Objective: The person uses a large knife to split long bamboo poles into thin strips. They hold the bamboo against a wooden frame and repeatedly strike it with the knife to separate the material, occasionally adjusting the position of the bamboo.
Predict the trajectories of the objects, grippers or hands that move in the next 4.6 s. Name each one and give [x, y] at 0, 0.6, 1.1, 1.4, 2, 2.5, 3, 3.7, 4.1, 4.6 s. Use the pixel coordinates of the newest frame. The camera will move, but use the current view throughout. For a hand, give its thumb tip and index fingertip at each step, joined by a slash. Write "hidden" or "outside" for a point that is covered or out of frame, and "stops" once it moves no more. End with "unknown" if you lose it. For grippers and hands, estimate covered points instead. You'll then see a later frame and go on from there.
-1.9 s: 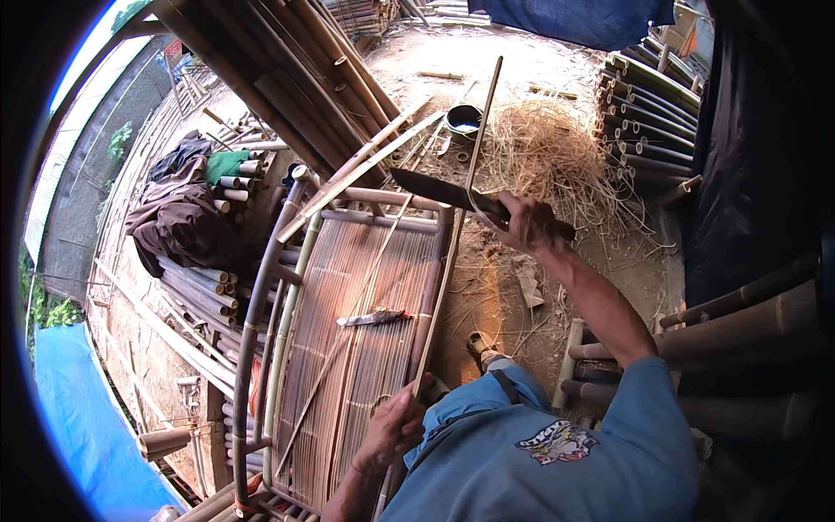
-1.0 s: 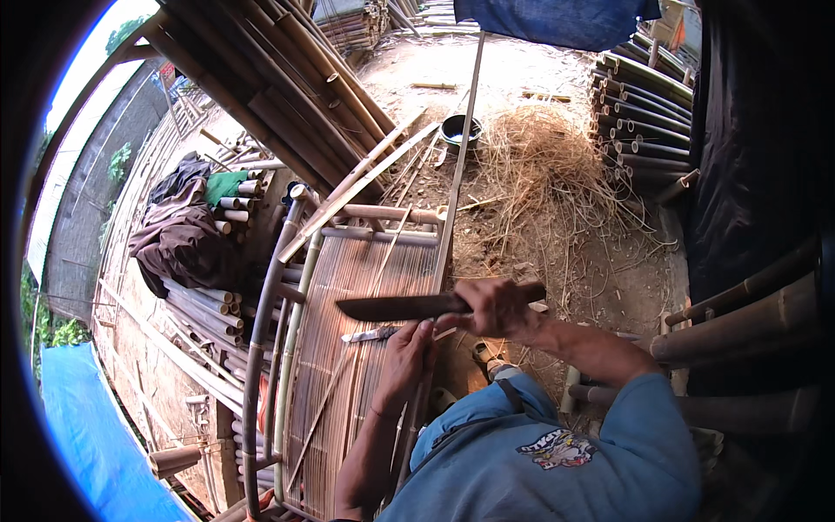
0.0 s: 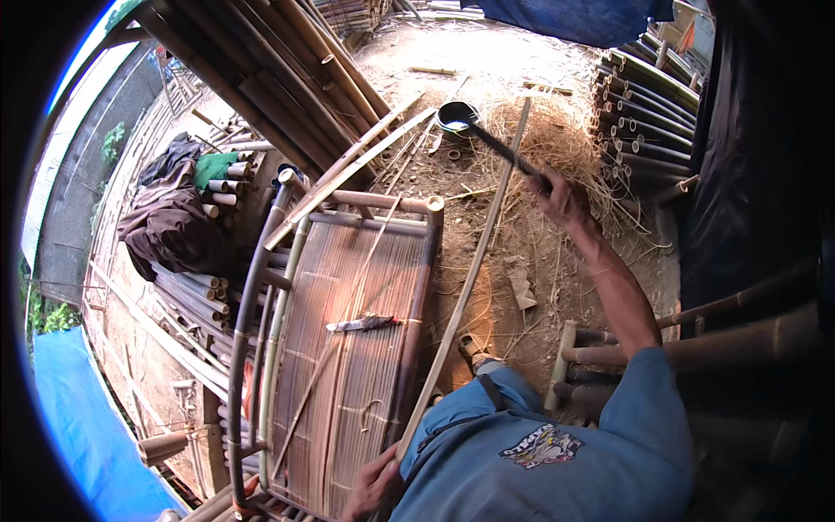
large knife with wooden handle: [517, 161] [535, 191] [459, 238] [459, 200] [356, 342] [387, 238] [400, 245] [381, 275] [383, 279] [393, 243]
long thin bamboo strip: [463, 298] [324, 267] [383, 311] [421, 259] [333, 316] [347, 309] [368, 286] [355, 283] [360, 288] [374, 287]
left hand: [398, 457]/[406, 437] [366, 406]/[362, 393] [396, 278]/[409, 281] [399, 356]/[375, 340] [333, 357]/[340, 350] [330, 424]/[333, 421] [328, 437]/[332, 435] [344, 339]/[358, 332] [344, 372]/[355, 363] [332, 407]/[343, 389]
right hand: [525, 181]/[538, 193] [514, 172]/[527, 188] [438, 235]/[441, 249] [435, 199]/[438, 211] [349, 359]/[374, 336] [377, 249]/[410, 248] [398, 250]/[418, 233] [375, 310]/[401, 297] [384, 291]/[403, 277] [393, 260]/[421, 254]

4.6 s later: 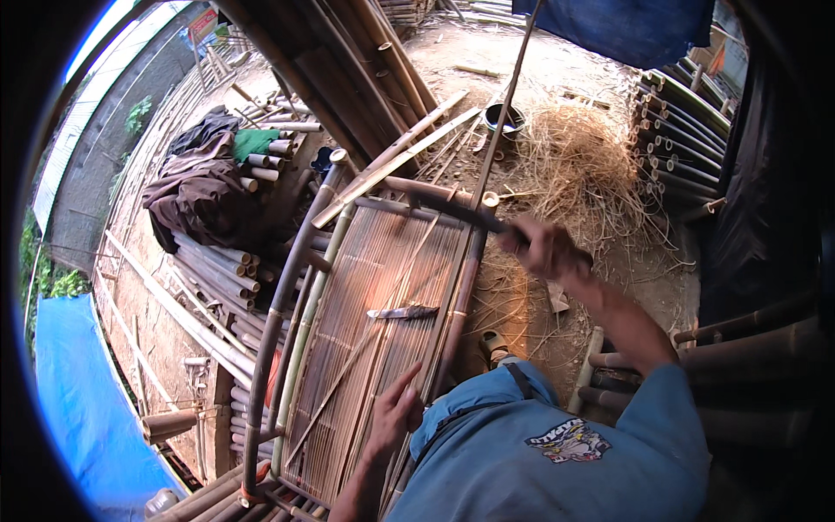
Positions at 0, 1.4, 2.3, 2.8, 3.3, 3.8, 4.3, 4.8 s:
large knife with wooden handle: [496, 224] [566, 181] [514, 219] [572, 166] [483, 214] [511, 193] [536, 183] [548, 195]
long thin bamboo strip: [466, 268] [479, 272] [476, 266] [511, 277] [443, 259] [470, 260] [466, 258] [479, 264]
left hand: [410, 390]/[418, 372] [395, 439]/[413, 427] [425, 414]/[439, 401] [411, 466]/[422, 454] [443, 284]/[456, 282] [444, 341]/[449, 346] [398, 417]/[402, 420] [393, 424]/[397, 428]
right hand: [500, 240]/[518, 239] [563, 181]/[571, 204] [515, 235]/[533, 232] [551, 166]/[551, 186] [482, 244]/[500, 250] [508, 202]/[528, 209] [533, 192]/[547, 200] [557, 186]/[571, 193]

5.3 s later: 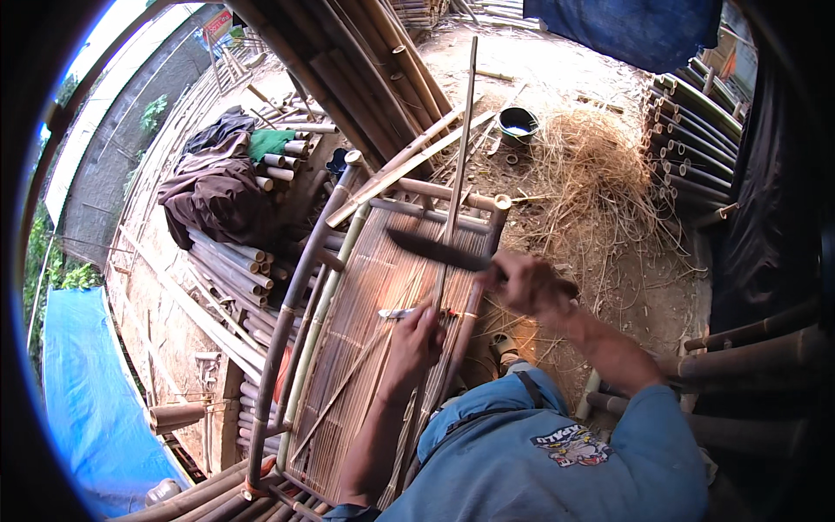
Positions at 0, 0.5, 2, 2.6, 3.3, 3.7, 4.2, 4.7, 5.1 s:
large knife with wooden handle: [476, 262] [513, 199] [491, 251] [516, 241] [456, 303] [486, 257] [480, 273] [578, 150] [610, 129]
long thin bamboo strip: [442, 268] [475, 269] [446, 283] [434, 308] [428, 278] [444, 272] [457, 266] [486, 288] [486, 297]
left hand: [431, 313]/[444, 311] [448, 356]/[450, 340] [428, 337]/[435, 341] [433, 333]/[427, 315] [421, 329]/[428, 326] [432, 343]/[435, 346] [430, 370]/[431, 367] [394, 445]/[395, 446] [377, 448]/[377, 451]
right hand: [483, 275]/[506, 270] [511, 219]/[527, 227] [476, 278]/[478, 285] [504, 242]/[500, 241] [456, 309]/[479, 292] [473, 276]/[493, 272] [479, 274]/[497, 263] [581, 162]/[591, 177] [609, 134]/[619, 153]

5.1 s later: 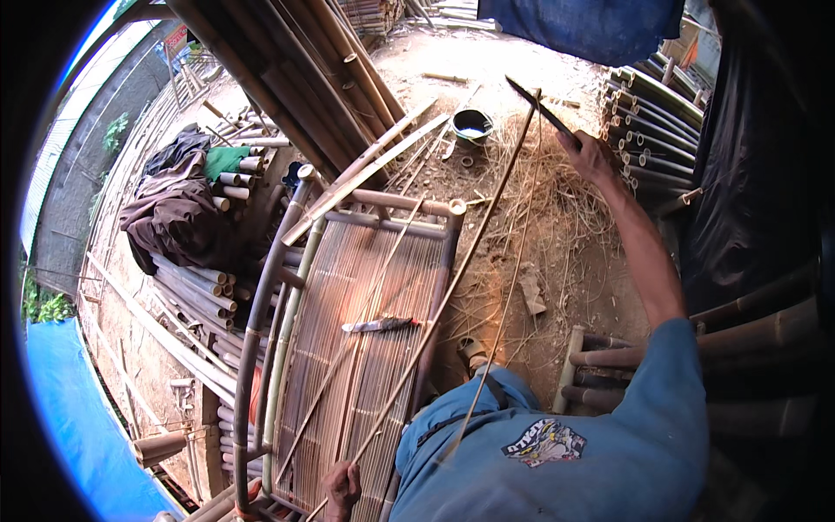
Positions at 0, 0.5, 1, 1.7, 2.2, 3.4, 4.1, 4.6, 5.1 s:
large knife with wooden handle: [558, 127] [479, 226] [439, 276] [454, 243] [553, 125] [559, 155] [506, 146] [397, 119] [283, 109]
long thin bamboo strip: [442, 307] [407, 290] [406, 296] [421, 280] [467, 289] [478, 291] [338, 377] [258, 399] [223, 382]
left hand: [352, 465]/[353, 468] [387, 355]/[394, 345] [399, 336]/[405, 322] [401, 370]/[405, 353] [379, 469]/[395, 465] [465, 343]/[468, 337] [349, 368]/[345, 379] [264, 383]/[267, 387] [227, 374]/[234, 384]
right hand: [557, 132]/[570, 149] [481, 232]/[496, 240] [440, 290]/[451, 288] [455, 265]/[470, 268] [554, 141]/[562, 159] [566, 137]/[545, 149] [488, 135]/[482, 144] unknown

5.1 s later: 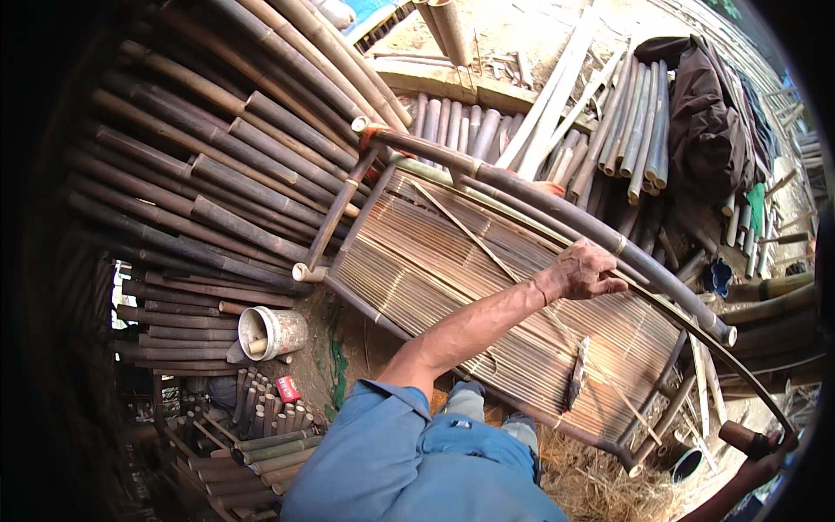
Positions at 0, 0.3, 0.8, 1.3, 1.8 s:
large knife with wooden handle: [772, 453] [735, 439] [601, 307] [431, 172] [426, 176]
long thin bamboo strip: [609, 266] [572, 269] [486, 285] [446, 264] [449, 257]
left hand: [623, 295]/[600, 274] [541, 262]/[530, 247] [509, 330]/[497, 318] [463, 349]/[457, 335] [464, 334]/[461, 325]

